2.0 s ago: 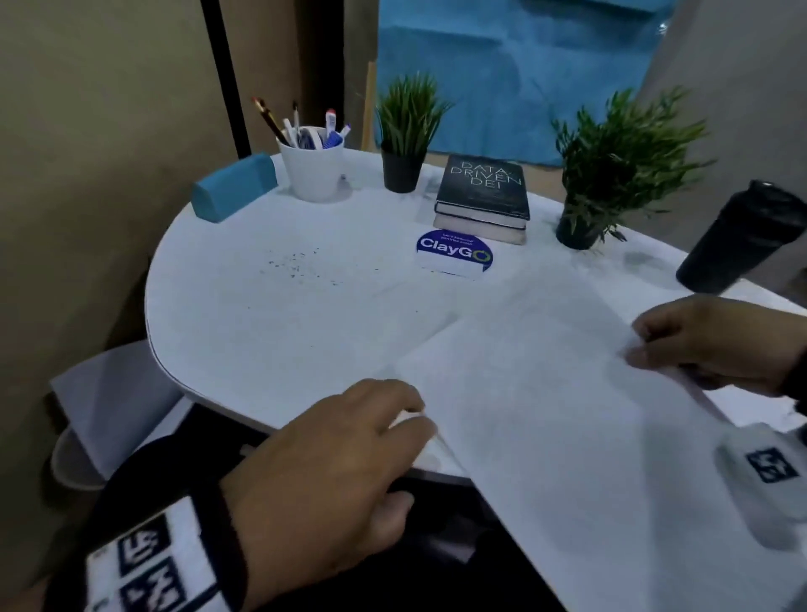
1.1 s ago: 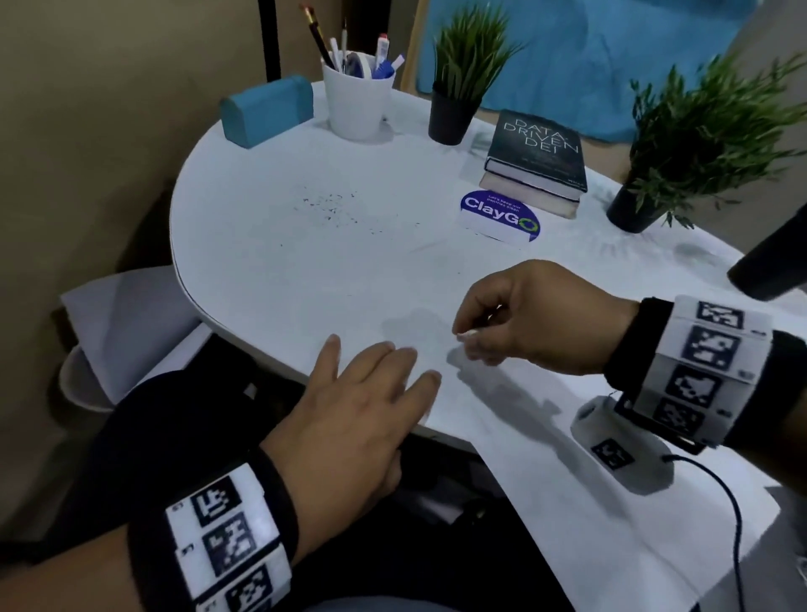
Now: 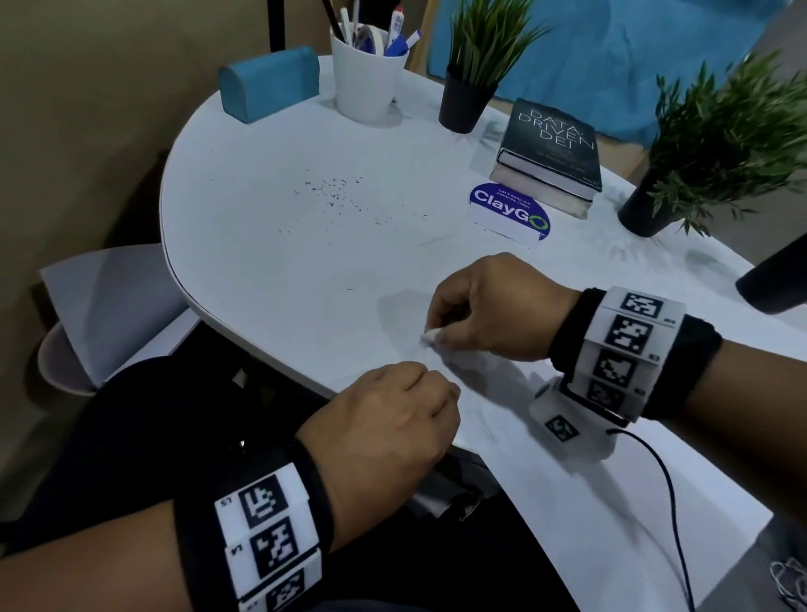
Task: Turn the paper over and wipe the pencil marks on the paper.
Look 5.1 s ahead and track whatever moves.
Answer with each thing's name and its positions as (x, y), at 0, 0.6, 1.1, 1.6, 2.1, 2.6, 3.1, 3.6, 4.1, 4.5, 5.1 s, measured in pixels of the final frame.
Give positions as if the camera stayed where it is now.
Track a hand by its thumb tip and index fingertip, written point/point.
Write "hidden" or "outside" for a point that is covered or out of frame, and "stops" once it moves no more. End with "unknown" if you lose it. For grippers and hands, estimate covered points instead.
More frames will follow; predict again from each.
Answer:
small white eraser: (431, 337) (441, 321) (437, 327) (451, 323) (460, 313) (439, 322) (494, 300) (468, 331) (490, 292) (492, 304) (505, 299)
left hand: (417, 420)/(436, 407) (415, 419)/(430, 410) (412, 421)/(429, 412) (411, 420)/(428, 415) (410, 415)/(427, 413) (415, 414)/(431, 410) (396, 421)/(432, 399) (400, 420)/(430, 401) (402, 423)/(433, 407) (397, 423)/(431, 408) (395, 423)/(433, 409)
right hand: (424, 336)/(433, 332) (434, 323)/(447, 320) (436, 324)/(447, 324) (447, 325)/(457, 323) (458, 311)/(469, 312) (437, 322)/(447, 320) (489, 308)/(490, 299) (474, 330)/(476, 329) (494, 291)/(500, 293) (493, 304)/(496, 306) (510, 300)/(516, 301)

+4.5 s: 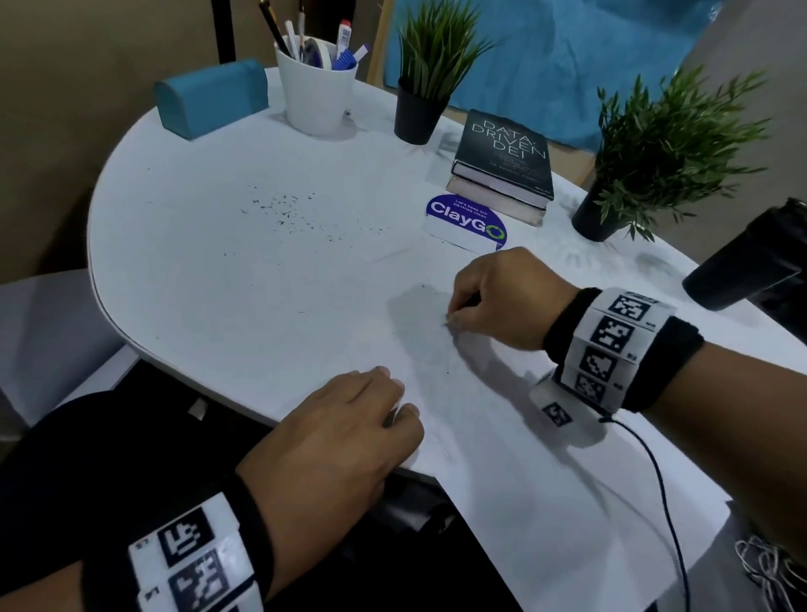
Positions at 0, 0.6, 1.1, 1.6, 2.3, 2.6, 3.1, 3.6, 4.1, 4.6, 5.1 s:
small white eraser: (449, 318) (462, 312) (441, 324) (406, 377) (422, 353) (419, 375) (449, 329) (431, 377) (433, 320) (448, 345) (427, 360)
left hand: (353, 451)/(391, 430) (351, 452)/(393, 431) (362, 447)/(399, 416) (392, 450)/(417, 423) (392, 452)/(411, 441) (399, 451)/(411, 444) (391, 453)/(409, 444) (398, 442)/(412, 437) (403, 434)/(409, 445) (376, 450)/(397, 449) (369, 412)/(394, 411)
right hand: (450, 319)/(454, 320) (468, 313)/(473, 313) (445, 323)/(452, 326) (418, 369)/(415, 370) (426, 353)/(430, 352) (426, 370)/(426, 369) (450, 330)/(455, 332) (440, 374)/(441, 371) (436, 319)/(445, 319) (448, 345)/(453, 340) (433, 359)/(434, 355)

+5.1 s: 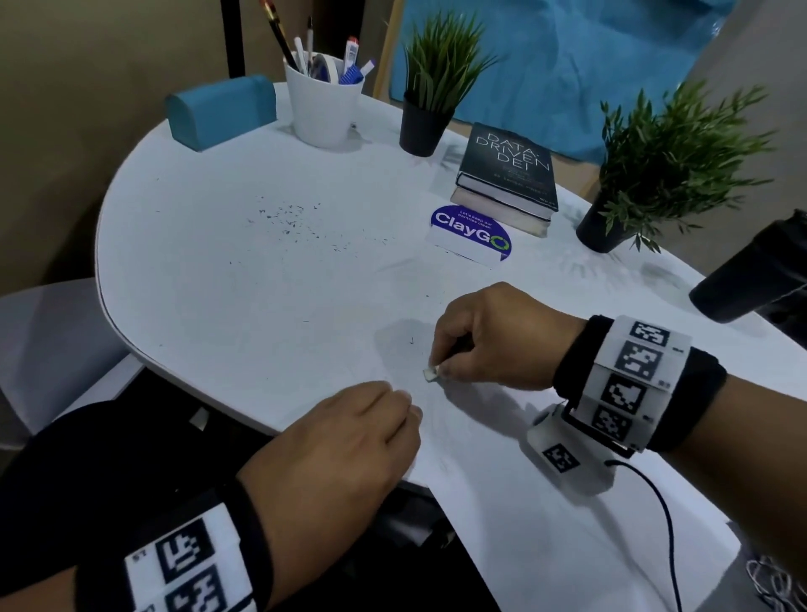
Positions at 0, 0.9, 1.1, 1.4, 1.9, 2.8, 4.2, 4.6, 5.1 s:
small white eraser: (431, 372) (471, 313) (455, 349) (446, 360) (473, 327) (446, 312) (447, 317) (399, 365) (456, 303)
left hand: (373, 425)/(397, 424) (381, 414)/(392, 425) (381, 418)/(392, 425) (384, 417)/(392, 426) (382, 424)/(383, 446) (389, 430)/(396, 436) (377, 424)/(395, 435) (373, 427)/(397, 436) (349, 450)/(388, 423)
right hand: (437, 371)/(438, 367) (474, 314)/(481, 313) (463, 349)/(467, 346) (456, 359)/(462, 356) (478, 327)/(489, 329) (449, 311)/(460, 311) (448, 316)/(452, 313) (409, 362)/(411, 360) (466, 304)/(467, 307)

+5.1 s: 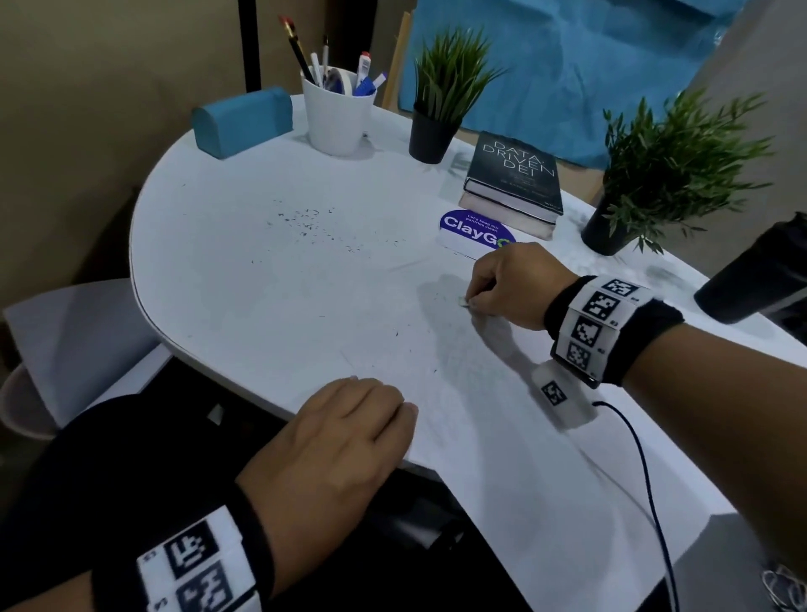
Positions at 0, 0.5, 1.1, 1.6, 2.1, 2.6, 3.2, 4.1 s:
small white eraser: (464, 302) (455, 321) (457, 330) (481, 311) (457, 323) (470, 311) (474, 308) (400, 382)
left hand: (364, 436)/(400, 412) (376, 419)/(399, 413) (377, 415)/(403, 414) (372, 422)/(401, 420) (362, 432)/(389, 417) (355, 429)/(386, 418) (353, 430)/(398, 399) (401, 459)/(418, 450)
right hand: (473, 302)/(475, 305) (459, 322)/(463, 320) (464, 331)/(472, 329) (488, 314)/(497, 315) (462, 324)/(469, 324) (473, 312)/(483, 310) (482, 309)/(488, 310) (404, 373)/(400, 371)

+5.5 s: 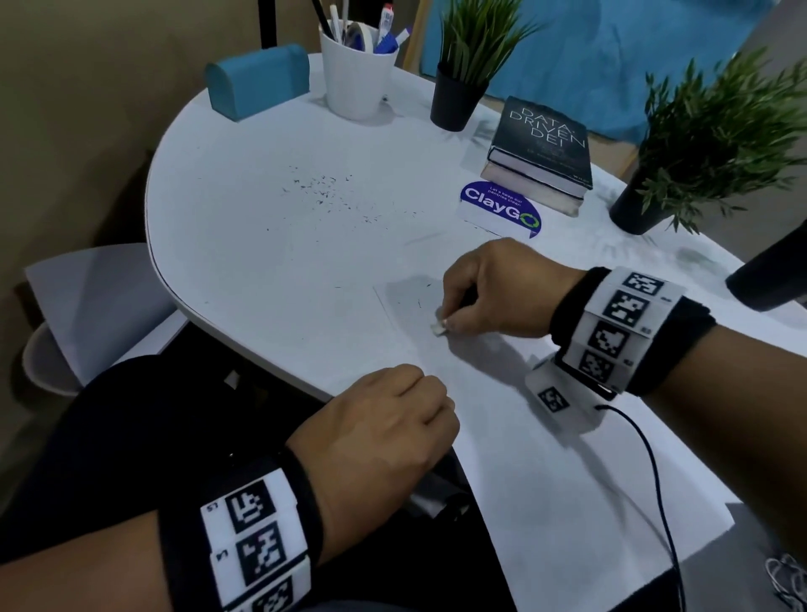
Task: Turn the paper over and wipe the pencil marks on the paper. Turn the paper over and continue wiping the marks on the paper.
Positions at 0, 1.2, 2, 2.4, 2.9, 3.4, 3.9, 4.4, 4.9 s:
white sheet of paper: (540, 406) (539, 417) (537, 417) (539, 417) (540, 419) (541, 419) (548, 428) (523, 387) (483, 313)
small white eraser: (439, 327) (433, 368) (444, 363) (438, 332) (428, 354) (450, 364) (580, 248) hidden hidden
left hand: (420, 421)/(429, 422) (431, 433)/(446, 426) (425, 433)/(441, 431) (427, 436)/(442, 432) (431, 435)/(442, 428) (435, 426)/(442, 428) (444, 439)/(434, 442) (393, 371)/(401, 365) (343, 292)/(361, 278)
right hand: (442, 332)/(446, 327) (441, 365)/(438, 358) (450, 362)/(446, 358) (439, 332)/(444, 333) (437, 350)/(436, 347) (456, 366)/(456, 358) (588, 246)/(571, 235) (599, 340)/(635, 403) (572, 274)/(580, 288)

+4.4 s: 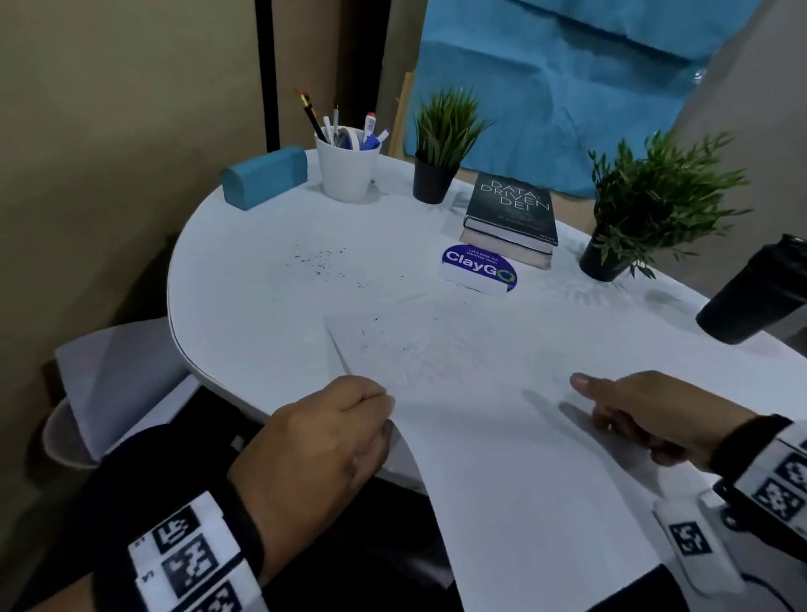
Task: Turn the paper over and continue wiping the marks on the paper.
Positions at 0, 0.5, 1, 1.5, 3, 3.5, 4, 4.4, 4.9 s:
white sheet of paper: (498, 429) (458, 365) (473, 178) (476, 210) (491, 458) (479, 468) (477, 461) (481, 454) (480, 451)
small white eraser: hidden hidden hidden hidden (596, 446) (441, 414) (417, 421) (415, 386) (400, 422)
left hand: (382, 421)/(391, 416) (337, 355)/(353, 340) (348, 235)/(332, 211) (359, 175)/(328, 130) (383, 431)/(377, 419) (379, 453)/(367, 474) (347, 497)/(371, 496) (348, 487)/(368, 499) (348, 478)/(369, 495)
right hand: (568, 382)/(610, 440) (531, 327)/(540, 338) (494, 87)/(538, 75) (520, 121)/(566, 101) (604, 483)/(571, 440) (439, 423)/(430, 411) (416, 420)/(418, 421) (415, 388)/(417, 385) (406, 416)/(407, 415)

